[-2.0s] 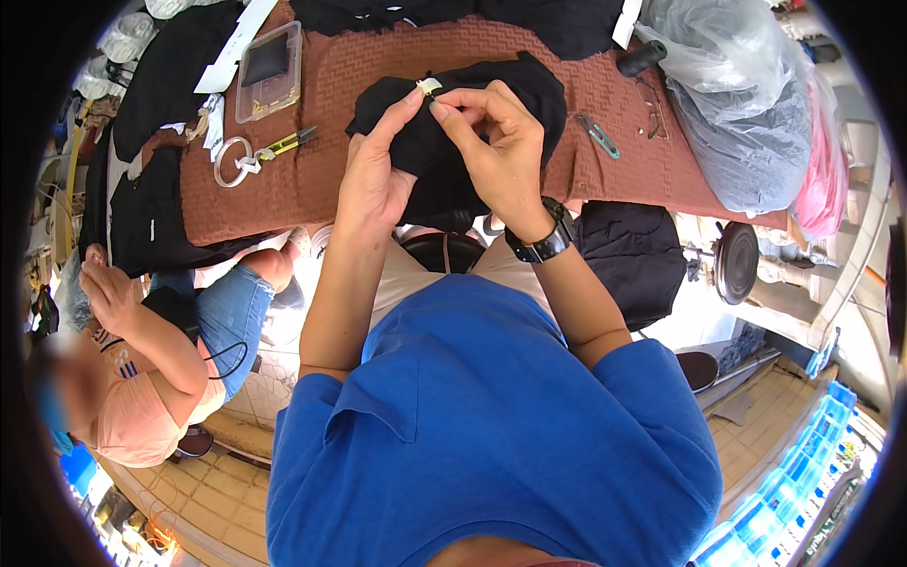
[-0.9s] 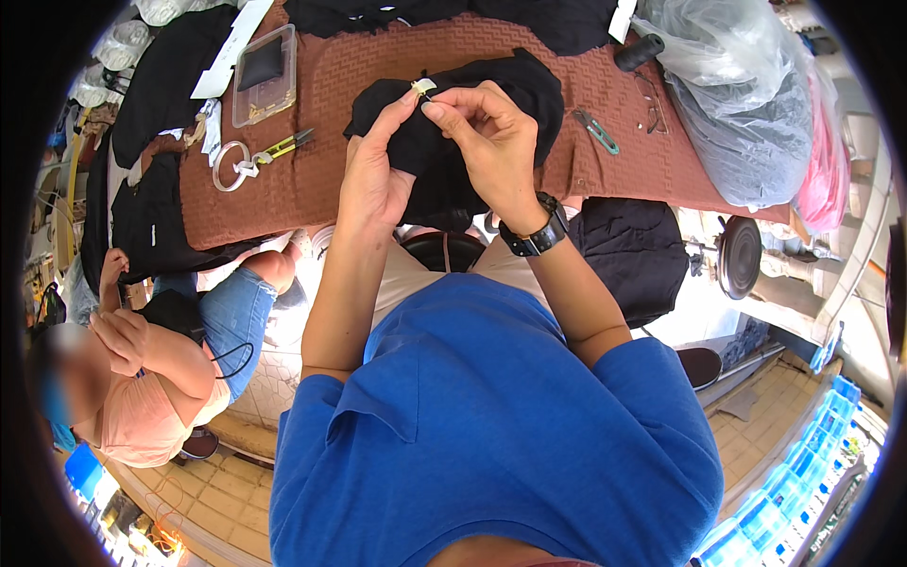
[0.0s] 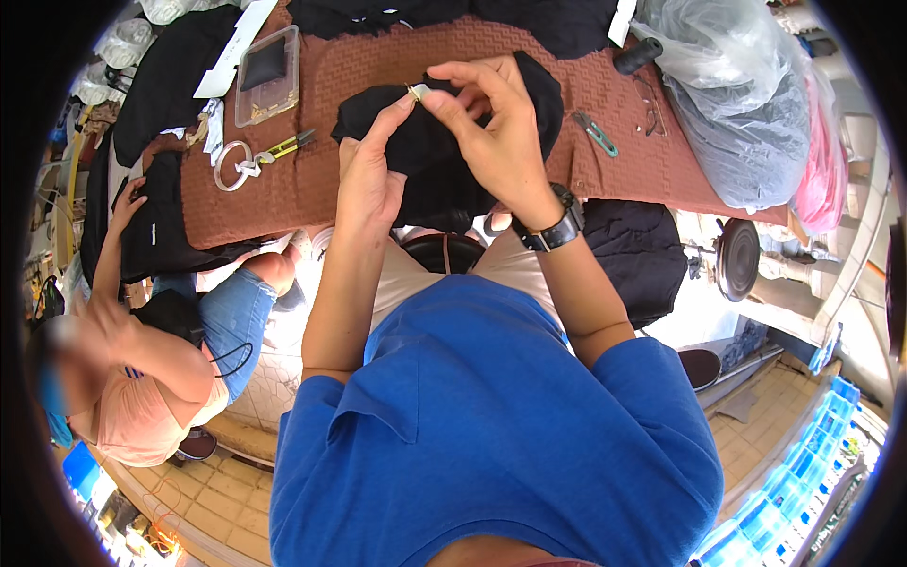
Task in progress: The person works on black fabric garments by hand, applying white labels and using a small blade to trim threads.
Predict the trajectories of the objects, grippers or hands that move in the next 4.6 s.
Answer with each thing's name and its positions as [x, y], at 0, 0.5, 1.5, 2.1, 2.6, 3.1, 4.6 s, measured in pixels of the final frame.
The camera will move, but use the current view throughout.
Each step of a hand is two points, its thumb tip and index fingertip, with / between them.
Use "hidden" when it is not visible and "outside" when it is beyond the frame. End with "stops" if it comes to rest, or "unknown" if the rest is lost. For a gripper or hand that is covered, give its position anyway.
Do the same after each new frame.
right hand: [427, 105]/[435, 80] outside [431, 116]/[431, 102] [427, 116]/[427, 104] [424, 112]/[424, 100] [427, 93]/[432, 80] [439, 110]/[434, 97]

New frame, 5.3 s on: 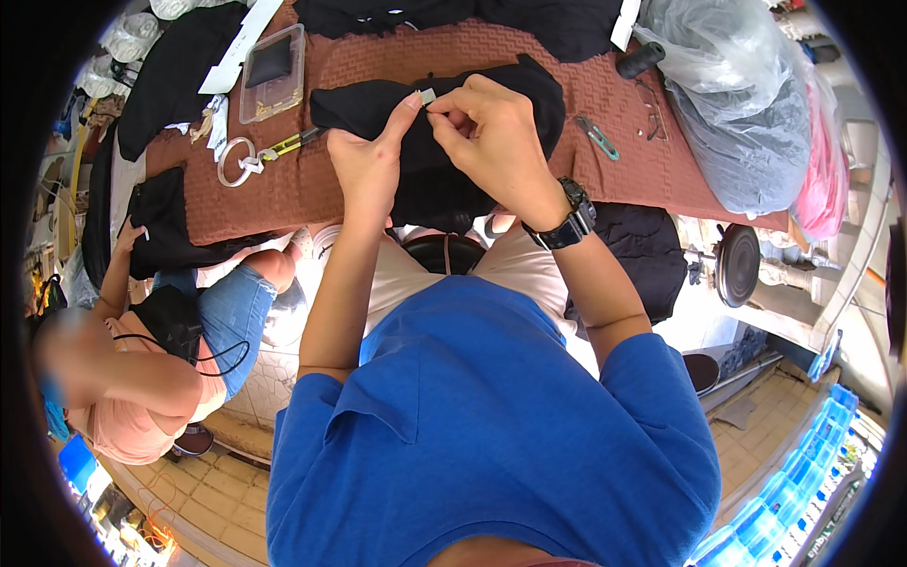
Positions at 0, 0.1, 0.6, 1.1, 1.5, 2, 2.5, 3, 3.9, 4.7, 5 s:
black garment with white label: [442, 142] [442, 142] [462, 141] [464, 132] [463, 144] [461, 144] [473, 138] [474, 134] stops
sewing needle with thread: [428, 108] [424, 111] [437, 119] [449, 126] [456, 131] [471, 111] hidden hidden hidden hidden [458, 124]
left hand: [413, 96]/[409, 110] [415, 92]/[412, 111] [439, 114]/[433, 92] [403, 88]/[445, 108] [398, 125]/[422, 127] [422, 140]/[413, 125] [463, 157]/[458, 151] [479, 178]/[469, 169] [467, 133]/[464, 125] [414, 112]/[416, 145] [426, 102]/[445, 115]
right hand: [439, 119]/[439, 116] [436, 118]/[437, 111] [449, 59]/[444, 76] [435, 182]/[420, 175] [481, 145]/[485, 125] [485, 116]/[499, 115] [336, 325]/[326, 317] [298, 356]/[291, 347] [295, 413]/[295, 393] [407, 181]/[408, 168] [447, 136]/[457, 116]

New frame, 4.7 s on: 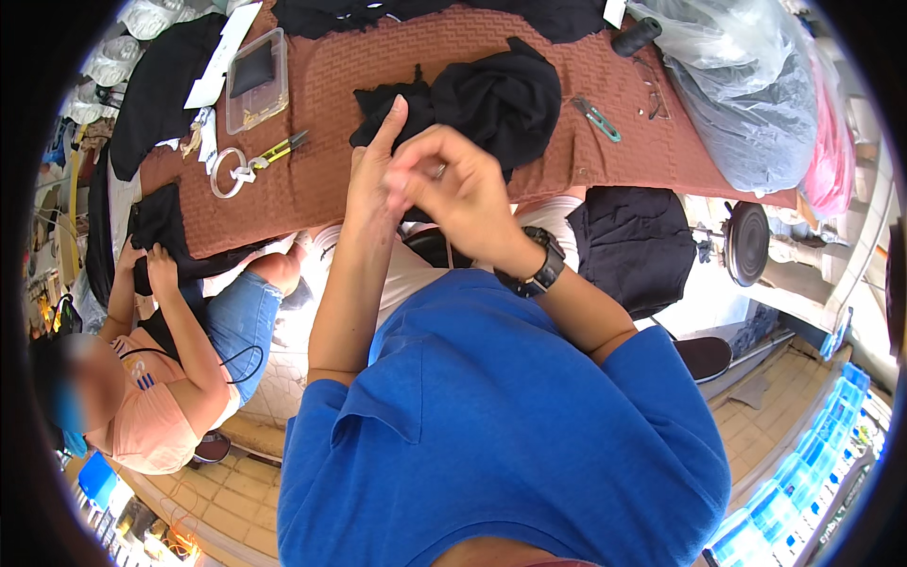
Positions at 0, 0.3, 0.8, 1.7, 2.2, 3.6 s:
sewing needle with thread: hidden [446, 116] [450, 112] [431, 101] stops
left hand: [400, 107]/[406, 141] [411, 96]/[432, 107] [419, 99]/[443, 101] [399, 95]/[439, 97] [399, 97]/[439, 97] [396, 98]/[442, 104]
right hand: [395, 181]/[395, 168] [436, 130]/[444, 108] [453, 119]/[457, 116] [435, 121]/[436, 107] [435, 120]/[433, 107] [427, 118]/[427, 107]

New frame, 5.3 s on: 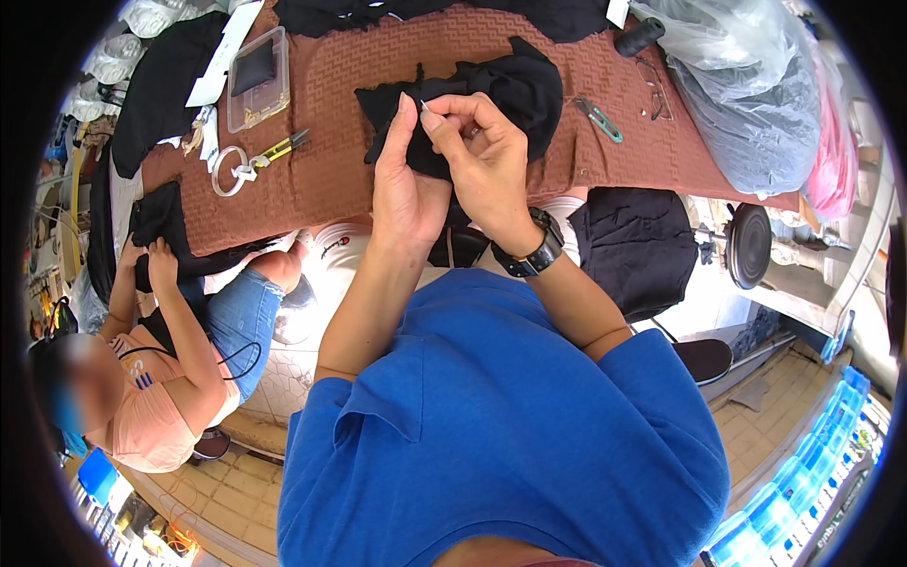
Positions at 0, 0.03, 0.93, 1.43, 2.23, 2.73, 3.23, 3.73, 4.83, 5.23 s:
left hand: [396, 101]/[438, 104] [395, 101]/[439, 104] [391, 100]/[435, 105] [390, 102]/[434, 104] [391, 105]/[425, 95] [384, 109]/[425, 98] [386, 112]/[410, 100] [440, 116]/[438, 107] [426, 109]/[426, 102] [420, 110]/[424, 104]
right hand: [425, 120]/[423, 108] [424, 120]/[423, 108] [422, 117]/[421, 111] [420, 116]/[421, 107] [435, 102]/[442, 99] [431, 131]/[440, 114] [435, 118]/[445, 113] [439, 86]/[448, 83] [435, 136]/[446, 134] [434, 132]/[442, 109]

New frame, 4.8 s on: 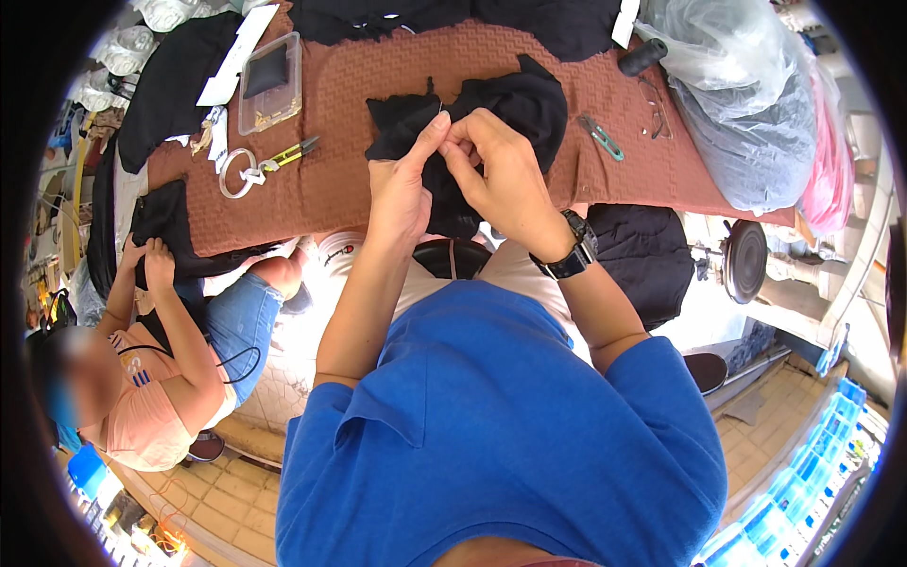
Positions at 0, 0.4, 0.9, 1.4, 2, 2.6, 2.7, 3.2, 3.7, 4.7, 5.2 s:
black garment with white label: [465, 139] [467, 129] [469, 147] [472, 148] [473, 145] [481, 142] [483, 141] [477, 144] [472, 145] [479, 138] [484, 136]
green thread snips: [601, 137] [601, 137] [601, 137] [601, 137] [601, 137] [601, 137] [601, 137] [599, 131] [546, 123] [433, 155] [434, 155]
left hand: [439, 122]/[439, 115] [433, 123]/[436, 117] [448, 131]/[448, 123] [440, 148]/[436, 143] [447, 155]/[444, 157] [442, 119]/[428, 136] [435, 117]/[422, 128] [418, 106]/[409, 104] [418, 100]/[416, 109] [407, 113]/[412, 121] [409, 115]/[413, 122]
right hand: [447, 149]/[458, 148] [445, 145]/[455, 123] [442, 89]/[445, 87] outside outside outside outside [600, 137]/[610, 125] [534, 125]/[531, 108] [430, 129]/[413, 155] [428, 127]/[414, 153]

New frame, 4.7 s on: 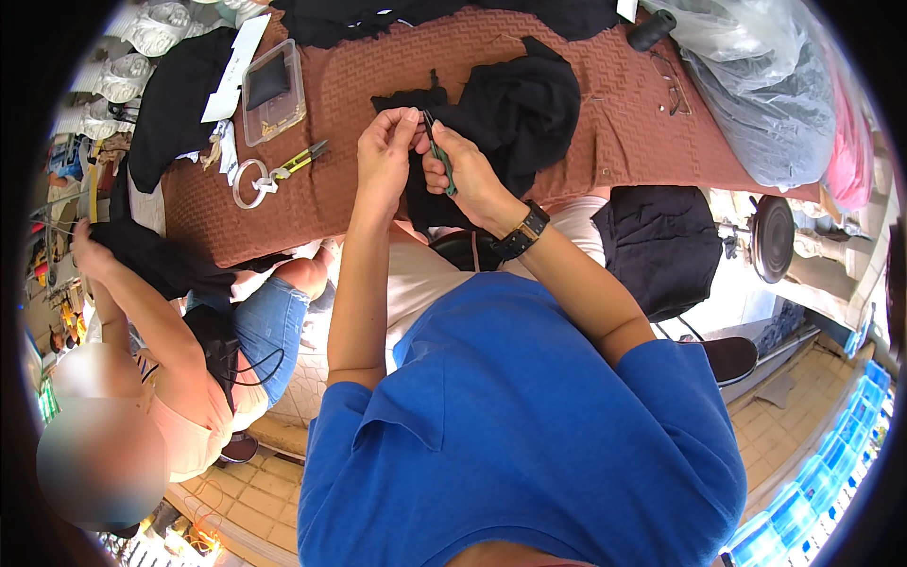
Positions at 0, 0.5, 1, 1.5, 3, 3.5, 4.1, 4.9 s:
green thread snips: [439, 152] [440, 151] [451, 171] [623, 113] stops
sewing needle with thread: hidden hidden hidden hidden [425, 140] [430, 137] [440, 149] [464, 140]
left hand: [413, 109]/[419, 116] [415, 110]/[421, 117] [403, 109]/[413, 112] [419, 107]/[427, 104] [422, 163]/[425, 118] [426, 147]/[424, 143] [427, 145]/[422, 146] [457, 152]/[454, 143]
right hand: [438, 122]/[423, 150] [435, 121]/[424, 149] [456, 137]/[445, 161] [489, 100]/[489, 61] [437, 154]/[422, 145] [441, 144]/[432, 136] [451, 158]/[449, 152] [469, 148]/[468, 142]

